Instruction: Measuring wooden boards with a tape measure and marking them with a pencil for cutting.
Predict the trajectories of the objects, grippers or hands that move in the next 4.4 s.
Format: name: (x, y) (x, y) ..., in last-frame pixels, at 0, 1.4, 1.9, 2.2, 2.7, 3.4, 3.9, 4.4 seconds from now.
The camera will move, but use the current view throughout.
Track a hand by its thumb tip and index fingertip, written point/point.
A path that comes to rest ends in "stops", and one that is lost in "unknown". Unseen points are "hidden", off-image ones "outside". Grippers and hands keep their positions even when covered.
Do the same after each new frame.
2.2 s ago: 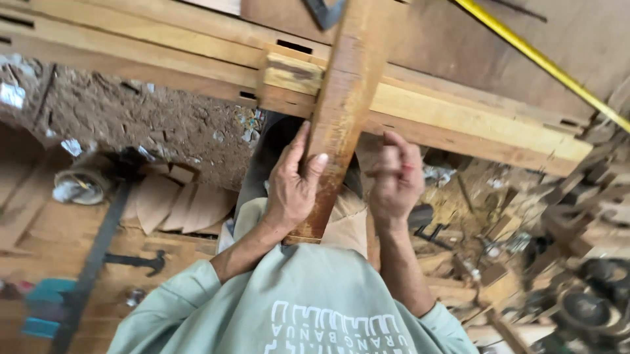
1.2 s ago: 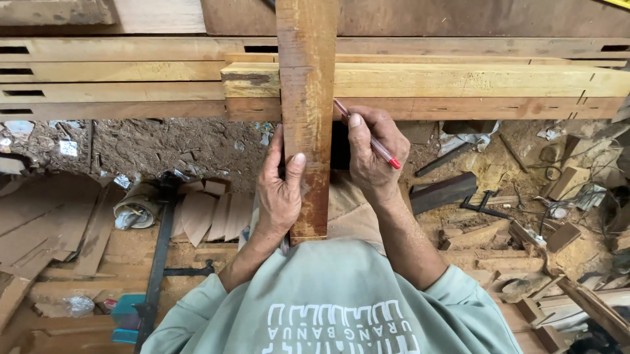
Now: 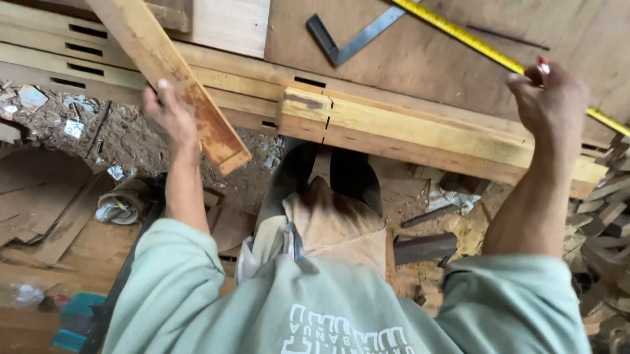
reddish-brown flat wooden plank: (157, 61) (180, 63) (191, 73) (205, 102) stops
red-capped pen: (542, 67) (477, 26) (559, 45) (573, 120) (541, 164) (543, 158) (546, 159) (549, 159)
yellow tape measure: (492, 54) (538, 76) (533, 28) (515, 107) (499, 172) (480, 163) (476, 164) (474, 164)
left hand: (160, 83)/(165, 80) (247, 94)/(224, 75) (303, 137)/(272, 126) (357, 119)/(334, 91) (345, 114)/(347, 108) (353, 120)/(348, 116) stops
right hand: (510, 78)/(522, 88) (480, 32)/(478, 33) (563, 48)/(559, 48) (580, 114)/(576, 121) (537, 166)/(537, 162) (536, 166)/(542, 154) stops

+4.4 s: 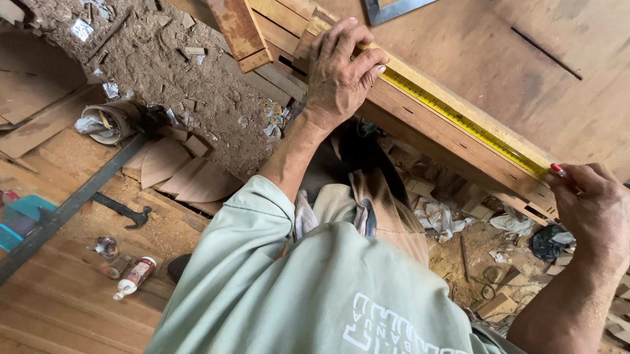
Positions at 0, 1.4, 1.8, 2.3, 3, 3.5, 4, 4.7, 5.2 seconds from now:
red-capped pen: (561, 173) (606, 211) (616, 214) (616, 212) (611, 205) (610, 201) (611, 199) (604, 195) (609, 198)
yellow tape measure: (492, 143) (551, 176) (567, 188) (566, 187) (568, 185) (569, 186) (569, 188) (565, 187) (543, 174)
left hand: (385, 63)/(382, 57) (393, 66)/(375, 54) (399, 75)/(378, 49) (401, 78)/(378, 49) (402, 77)/(377, 47) (397, 65)/(379, 47) (399, 67)/(385, 50) (401, 78)/(381, 49) (388, 67)/(379, 54)
right hand: (547, 173)/(555, 166) (585, 206)/(602, 202) (596, 211)/(612, 207) (597, 209)/(609, 208) (600, 202)/(603, 202) (588, 198)/(600, 201) (587, 199)/(600, 200) (574, 196)/(591, 196) (571, 195)/(591, 195)

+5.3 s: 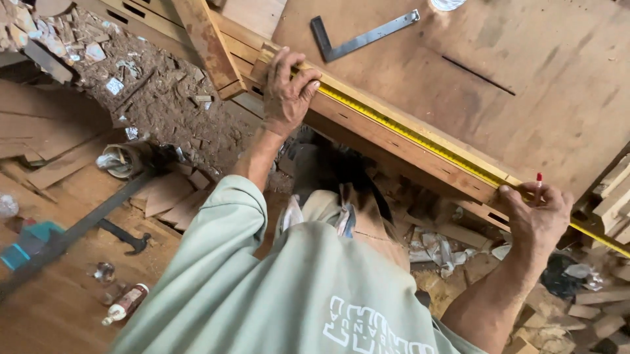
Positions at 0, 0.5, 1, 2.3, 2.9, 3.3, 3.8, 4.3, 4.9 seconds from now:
red-capped pen: (538, 187) (533, 182) (523, 176) (535, 185) stops
yellow tape measure: (465, 164) (440, 151) (450, 156) (489, 178) (497, 183) stops
right hand: (505, 188)/(522, 186) (500, 185)/(510, 183) (488, 180)/(501, 177) (502, 186)/(518, 187) (503, 187)/(518, 188) (503, 186)/(518, 189) (503, 186)/(518, 190) (505, 187)/(519, 190) (510, 189)/(519, 189)

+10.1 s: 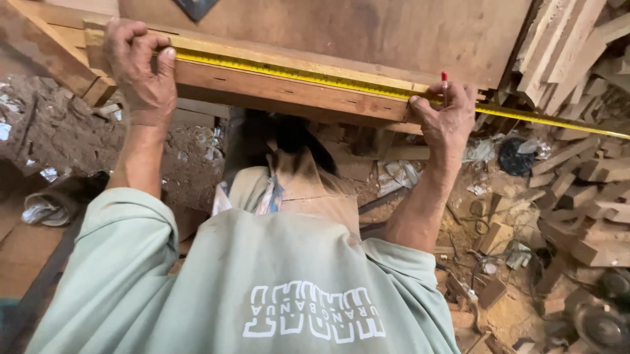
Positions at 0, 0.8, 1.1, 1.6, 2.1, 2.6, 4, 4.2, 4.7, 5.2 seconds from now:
red-capped pen: (445, 87) (349, 76) (355, 60) (325, 78) (329, 80) (320, 78) (315, 78) (319, 80) (317, 77) (314, 76)
yellow tape measure: (399, 94) (311, 80) (258, 41) (262, 72) (250, 69) (241, 67) stops
left hand: (169, 50)/(167, 43) (147, 36)/(144, 36) outside (103, 31)/(102, 32) (86, 29)/(93, 29) (85, 26)/(89, 28) (76, 23)/(87, 25) (73, 23)/(83, 26) (88, 22)/(86, 22) (89, 25)/(84, 25)
right hand: (418, 100)/(433, 94) (337, 80)/(343, 82) (341, 55)/(345, 65) (315, 80)/(323, 85) (320, 78)/(325, 84) (310, 76)/(316, 81) (304, 74)/(312, 81) (311, 77)/(316, 83) (305, 74)/(314, 82) (304, 76)/(311, 83)

